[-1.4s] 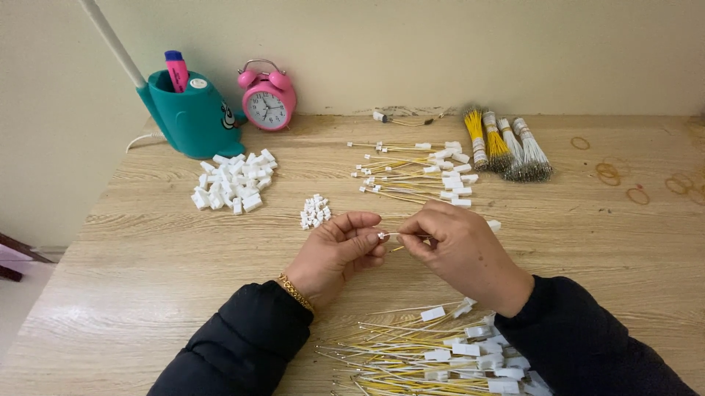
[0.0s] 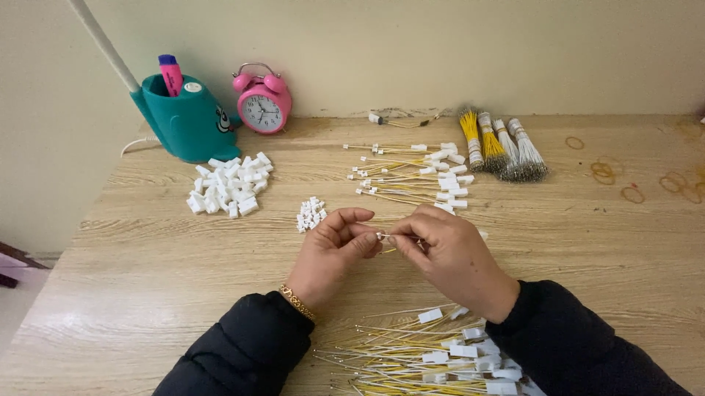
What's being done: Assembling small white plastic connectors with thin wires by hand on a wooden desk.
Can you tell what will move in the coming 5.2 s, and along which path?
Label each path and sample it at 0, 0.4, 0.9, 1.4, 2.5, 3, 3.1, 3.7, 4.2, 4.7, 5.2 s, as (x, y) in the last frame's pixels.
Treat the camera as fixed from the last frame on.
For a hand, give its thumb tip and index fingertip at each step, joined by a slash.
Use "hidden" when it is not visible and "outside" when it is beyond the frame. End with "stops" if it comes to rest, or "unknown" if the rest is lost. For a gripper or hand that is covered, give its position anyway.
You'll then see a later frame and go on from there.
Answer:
yellow and white wire pair with white connectors: (410, 239) (409, 242) (389, 235) (389, 233) (389, 233) (390, 235) (391, 236) (393, 223) (399, 229) stops
yellow and white wire pair with white plug: hidden hidden hidden hidden hidden hidden hidden hidden (423, 324) (421, 253) (410, 229)
left hand: (374, 236)/(371, 217) (380, 239)/(378, 223) (367, 232)/(364, 216) (369, 234)/(366, 216) (372, 235)/(368, 217) (375, 237)/(370, 219) (375, 237)/(370, 221) (362, 229)/(356, 215) (359, 238)/(356, 220) (356, 218)/(369, 219) (352, 222)/(357, 210)
right hand: (395, 237)/(390, 237) (391, 241)/(388, 240) (387, 249)/(384, 248) (392, 240)/(391, 237) (397, 233)/(396, 235) (395, 233)/(394, 236) (394, 233)/(395, 235) (405, 269)/(406, 258) (479, 297)/(470, 292) (474, 267)/(473, 260) (464, 241)/(457, 229)

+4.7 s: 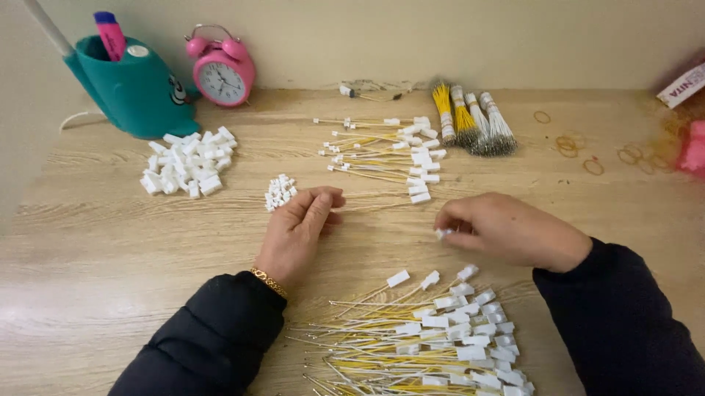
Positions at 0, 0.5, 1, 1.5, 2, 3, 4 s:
yellow and white wire pair with white plug: (394, 229) (383, 205) (384, 204) (385, 204) (385, 202) (385, 199) (368, 206)
left hand: (327, 195)/(341, 196) (324, 198)/(328, 187) (323, 199)/(333, 193) (325, 195)/(338, 195) (332, 199)/(336, 198) (333, 203)/(337, 199) (328, 203)/(333, 214)
right hand: (447, 241)/(446, 234) (436, 215)/(430, 203) (439, 206)/(433, 197) (438, 204)/(434, 197) (438, 204)/(434, 196) (437, 204)/(433, 196) (408, 210)/(410, 206)

